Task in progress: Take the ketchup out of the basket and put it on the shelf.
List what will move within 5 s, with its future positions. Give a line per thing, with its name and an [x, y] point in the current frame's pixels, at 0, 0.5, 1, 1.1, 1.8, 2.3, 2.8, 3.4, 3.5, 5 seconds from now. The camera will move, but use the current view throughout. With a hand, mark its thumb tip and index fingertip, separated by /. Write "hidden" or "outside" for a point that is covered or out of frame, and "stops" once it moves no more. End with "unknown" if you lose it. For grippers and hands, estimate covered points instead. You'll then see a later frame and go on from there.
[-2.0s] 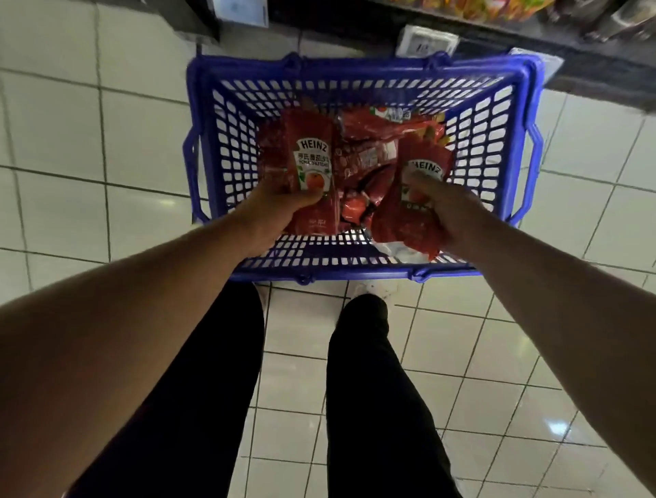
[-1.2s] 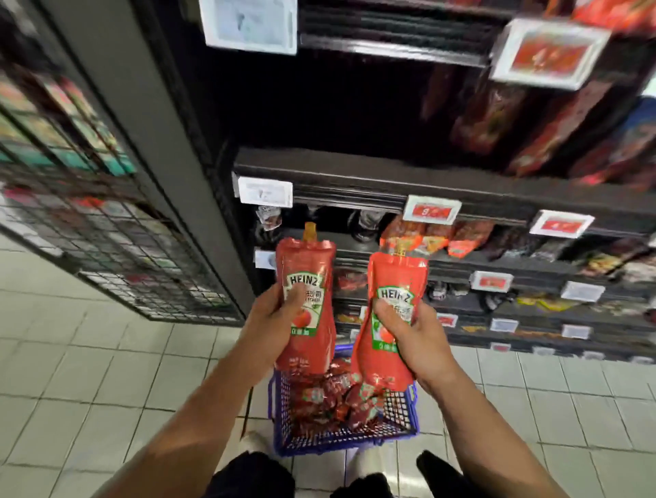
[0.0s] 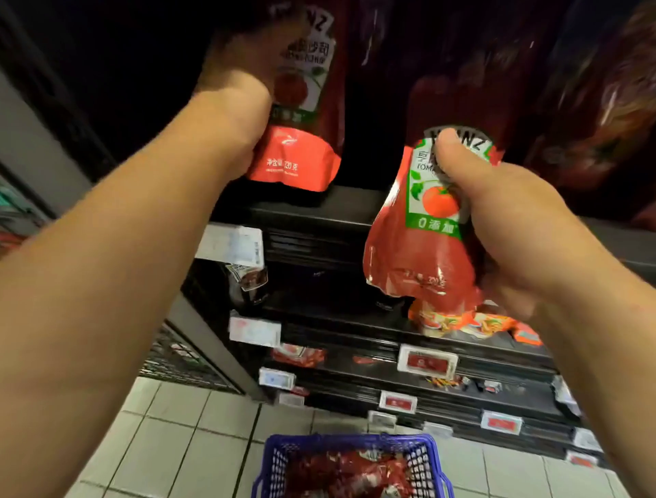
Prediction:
red Heinz ketchup pouch: [300, 92] [292, 70] [291, 65] [291, 59] [296, 37] [294, 22] [292, 22] [284, 28] [285, 23] [288, 9]
red Heinz ketchup pouch: [439, 195] [414, 140] [400, 68] [404, 67] [368, 47] [363, 29] [365, 30] [350, 46] [349, 42] [331, 12]
left hand: [294, 46]/[289, 60] [327, 103]/[293, 67] [327, 127]/[250, 8] [322, 117]/outside [327, 92]/outside [318, 76]/outside [306, 70]/outside [294, 69]/outside [296, 66]/[275, 9] [305, 89]/[309, 34]
right hand: [432, 137]/[422, 190] [403, 139]/[403, 147] [374, 85]/[396, 65] [376, 87]/[410, 69] [350, 92]/[391, 62] [344, 63]/[383, 37] [353, 64]/[368, 40] [350, 73]/[351, 82] [346, 67]/[352, 75] [335, 84]/[336, 51]

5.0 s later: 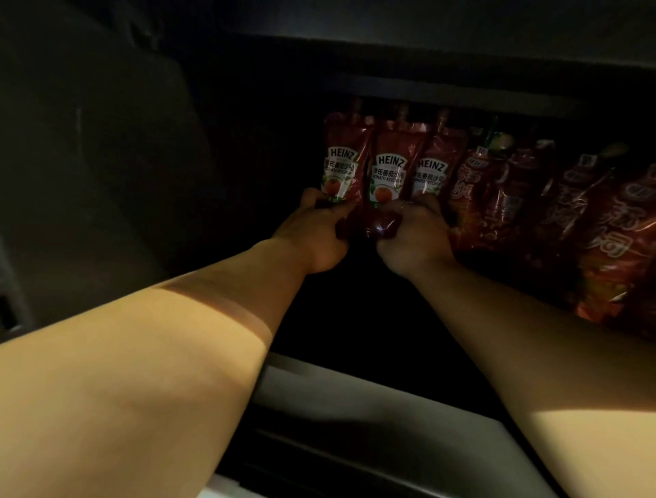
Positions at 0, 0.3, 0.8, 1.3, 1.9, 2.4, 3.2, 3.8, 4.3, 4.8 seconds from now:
left hand: [345, 240]/[356, 193] [343, 236]/[348, 197] [341, 243]/[334, 225] [318, 293]/[327, 280] unknown
right hand: [379, 240]/[382, 210] [389, 226]/[406, 208] [494, 256]/[527, 254] [623, 406]/outside unknown

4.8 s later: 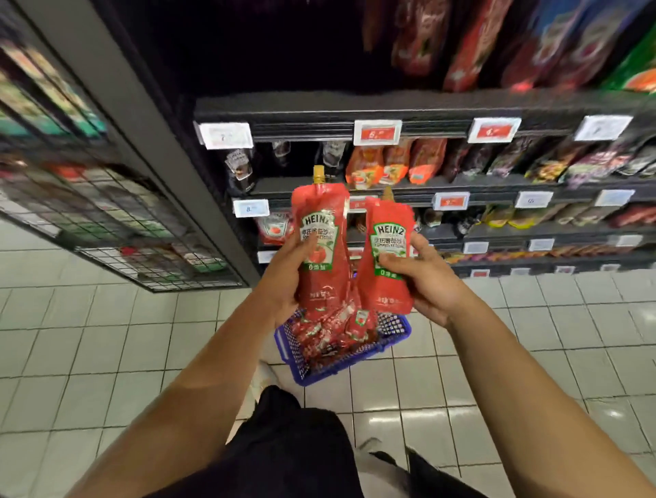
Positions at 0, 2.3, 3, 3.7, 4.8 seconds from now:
red Heinz ketchup pouch: [321, 249] [274, 5] outside outside outside
red Heinz ketchup pouch: [387, 255] [338, 17] outside outside outside
left hand: [318, 237]/[324, 230] [290, 52]/outside [285, 23]/outside [288, 25]/outside outside
right hand: [377, 263]/[381, 238] [342, 5]/[342, 5] outside [311, 6]/outside outside

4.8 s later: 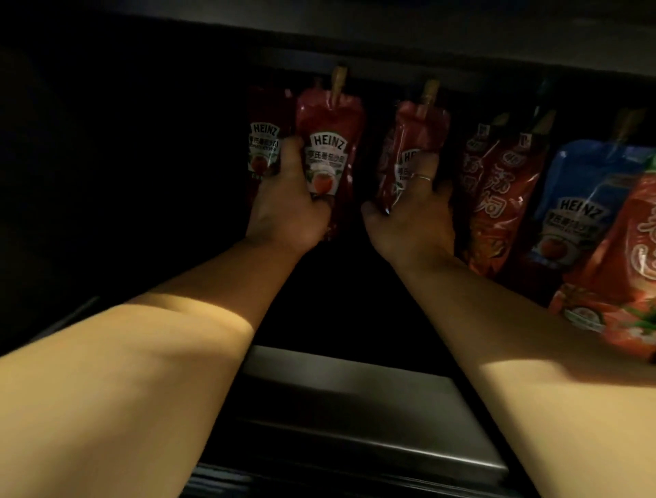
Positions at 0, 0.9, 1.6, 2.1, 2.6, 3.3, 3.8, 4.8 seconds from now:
red Heinz ketchup pouch: [328, 162] [369, 164] [371, 163] [374, 160] [373, 163] [373, 163] hidden hidden
left hand: [330, 191]/[301, 138] [355, 197]/[359, 151] [347, 211]/[348, 166] [365, 236]/[366, 198] [329, 227]/[315, 175] [310, 209]/[290, 182] [308, 238]/[301, 217] outside
right hand: [365, 199]/[419, 154] [370, 197]/[423, 154] [378, 211]/[428, 164] [383, 224]/[394, 208] [346, 232]/[363, 197] [372, 221]/[394, 189] [417, 272]/[437, 254] unknown

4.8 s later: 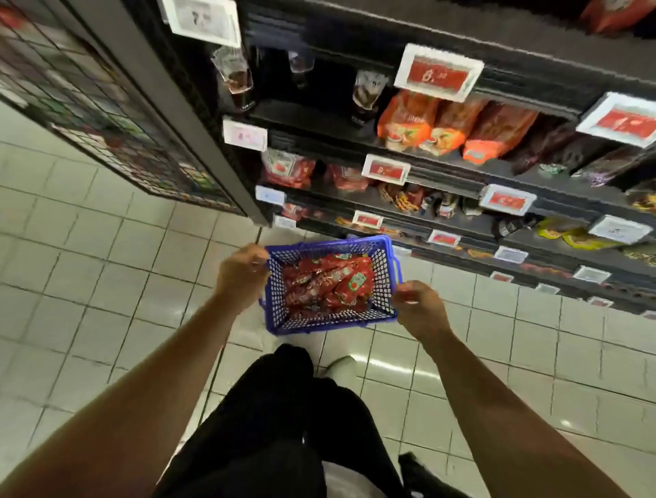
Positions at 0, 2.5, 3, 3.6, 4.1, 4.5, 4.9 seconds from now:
red Heinz ketchup pouch: hidden [314, 261] [278, 254] [280, 204] [282, 132] [273, 120] outside
red Heinz ketchup pouch: hidden [343, 258] [328, 241] [382, 204] [425, 108] [366, 135] [333, 48]
left hand: [264, 264]/[267, 260] [308, 298]/[310, 279] [290, 276]/[297, 256] [287, 221]/[304, 200] [295, 124]/[305, 116] [271, 108]/[279, 99] outside
right hand: [388, 299]/[394, 297] [341, 266]/[330, 264] [320, 251]/[312, 244] [365, 204]/[364, 194] [425, 70]/[400, 93] [369, 116]/[355, 122] [338, 13]/[320, 43]

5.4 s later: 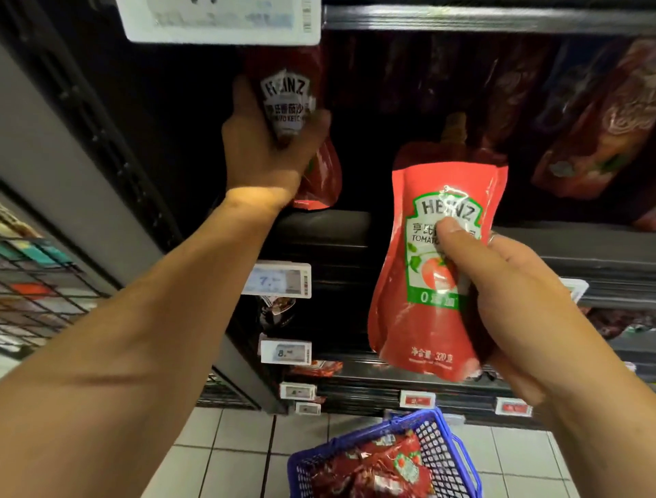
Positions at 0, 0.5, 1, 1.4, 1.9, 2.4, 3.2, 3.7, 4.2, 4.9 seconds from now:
red Heinz ketchup pouch: [292, 118] [301, 103] [295, 96] [279, 76] [288, 71] [286, 61] [289, 53] hidden hidden hidden
red Heinz ketchup pouch: [438, 262] [412, 123] [386, 94] [397, 84] [369, 68] [363, 58] [335, 57] [345, 102] hidden hidden
left hand: [321, 106]/[268, 86] [332, 175]/[285, 104] [325, 159]/[267, 92] [304, 118]/[249, 59] [309, 112]/[260, 45] [309, 114]/[276, 46] [297, 101]/[284, 68] [292, 149]/[286, 132] [276, 200]/[276, 188] outside
right hand: [440, 228]/[412, 251] [381, 151]/[398, 128] [369, 122]/[400, 95] [387, 128]/[408, 101] [368, 107]/[386, 84] [362, 104]/[391, 58] [341, 125]/[346, 65] [388, 141]/[411, 127] [457, 244]/[465, 222] outside/[494, 496]

